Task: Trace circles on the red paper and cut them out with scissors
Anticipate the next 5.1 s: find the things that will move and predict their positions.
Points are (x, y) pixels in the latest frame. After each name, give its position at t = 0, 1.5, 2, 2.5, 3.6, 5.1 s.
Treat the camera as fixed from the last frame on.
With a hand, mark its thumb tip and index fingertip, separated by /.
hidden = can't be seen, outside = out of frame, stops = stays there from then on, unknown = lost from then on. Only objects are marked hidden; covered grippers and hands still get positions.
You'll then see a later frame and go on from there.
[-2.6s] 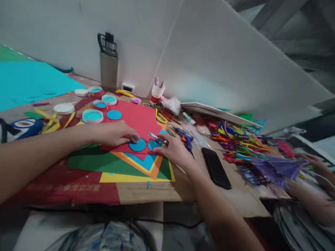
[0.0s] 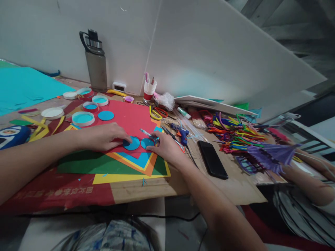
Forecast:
light blue pen: (149, 135) (149, 137) (150, 137) (148, 140) (175, 113) (150, 125)
larger blue paper circle: (131, 143) (123, 127) stops
left hand: (124, 142)/(132, 145) (125, 132)/(126, 121) (148, 160)/(150, 158) (152, 166)/(148, 155) (151, 166)/(149, 152) (151, 170)/(149, 152)
right hand: (147, 148)/(149, 137) (148, 148)/(149, 139) (150, 147)/(149, 139) (153, 144)/(148, 140) (169, 119)/(166, 124) (143, 132)/(143, 135)

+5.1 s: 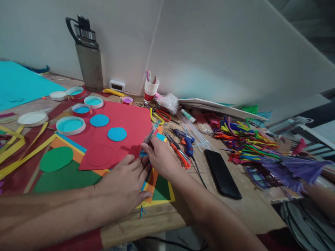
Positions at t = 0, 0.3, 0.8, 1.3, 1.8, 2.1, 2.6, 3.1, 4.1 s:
light blue pen: (151, 135) (151, 135) (154, 133) (159, 131) (163, 132) (166, 132) (167, 137) (170, 141) (166, 139)
smaller blue paper circle: (144, 153) (145, 153) (146, 156) (148, 156) (148, 155) (148, 155) (148, 155) (149, 156) (151, 156)
left hand: (151, 191)/(150, 166) (152, 191)/(149, 166) (152, 190)/(148, 167) (152, 190)/(149, 166) (151, 188)/(150, 166) (151, 187)/(150, 164) (148, 176)/(146, 168) (143, 157)/(145, 162) (150, 158)/(148, 162)
right hand: (142, 144)/(143, 146) (143, 143)/(143, 145) (147, 140)/(146, 141) (150, 138)/(150, 141) (154, 138)/(154, 141) (157, 140)/(156, 142) (160, 144)/(158, 144) (162, 148)/(160, 149) (158, 146)/(156, 147)

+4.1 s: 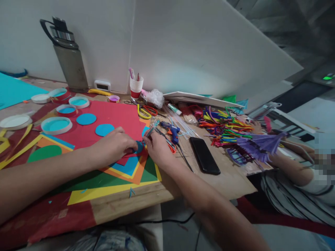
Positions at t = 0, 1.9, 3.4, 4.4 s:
light blue pen: (151, 130) (151, 139) (141, 140) (151, 140)
left hand: (136, 148)/(136, 153) (134, 148)/(134, 154) (123, 143)/(131, 146) (122, 143)/(138, 149)
right hand: (144, 137)/(143, 139) (144, 145)/(143, 147) (131, 148)/(130, 147) (139, 148)/(138, 150)

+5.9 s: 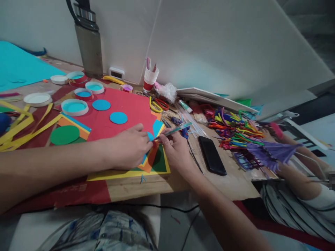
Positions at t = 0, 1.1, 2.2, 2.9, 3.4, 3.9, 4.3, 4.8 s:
light blue pen: (174, 130) (157, 116) (144, 118) (147, 116) (149, 116) (149, 115) (160, 112) (156, 119)
left hand: (146, 153)/(146, 149) (165, 186)/(154, 155) (163, 189)/(156, 154) (163, 187)/(157, 154) (162, 187)/(156, 153) (162, 187)/(156, 153) (163, 186)/(154, 153) (160, 172)/(151, 153)
right hand: (161, 134)/(159, 136) (145, 124)/(146, 127) (138, 127)/(141, 131) (140, 123)/(143, 127) (141, 123)/(143, 128) (142, 123)/(143, 127) (150, 116)/(150, 119) (145, 120)/(144, 121)

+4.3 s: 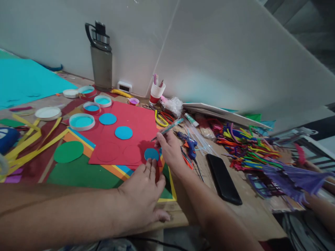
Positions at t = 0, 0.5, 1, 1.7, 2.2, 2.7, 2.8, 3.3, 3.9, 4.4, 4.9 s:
light blue pen: (168, 129) (163, 135) (162, 134) (161, 135) (163, 121) (145, 121) (145, 122) stops
larger blue paper circle: (124, 132) (124, 132) (124, 133) (114, 127) (111, 135) stops
left hand: (169, 216)/(160, 173) (167, 199)/(157, 173) (128, 137)/(125, 124) (117, 132)/(118, 123) (115, 127)/(115, 125) (109, 127)/(112, 126) (109, 127)/(112, 127) (109, 123)/(111, 124) (112, 131)/(114, 135) (111, 136)/(114, 135) (106, 130)/(112, 134)
right hand: (157, 133)/(157, 136) (152, 136)/(150, 136) (152, 137)/(150, 136) (152, 137)/(149, 137) (146, 125)/(145, 124) (133, 122)/(133, 124) (134, 122)/(134, 126) stops

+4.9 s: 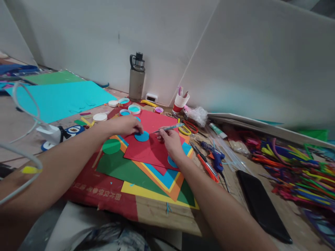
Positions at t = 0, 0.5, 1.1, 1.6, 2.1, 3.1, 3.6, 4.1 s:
light blue pen: (169, 128) (169, 127) (160, 125) (159, 126) (158, 129) (149, 132) (147, 133) (160, 132)
left hand: (138, 131)/(142, 135) (140, 137)/(143, 137) (140, 138)/(144, 137) (139, 138)/(144, 137) (139, 138)/(143, 136) (134, 133)/(140, 138) (133, 134)/(139, 138) unknown
right hand: (160, 128)/(159, 130) (159, 127)/(158, 129) (153, 128)/(152, 131) (152, 130)/(150, 131) (152, 133)/(150, 135) (140, 137)/(138, 138) (139, 138)/(137, 138) (150, 137)/(149, 140)

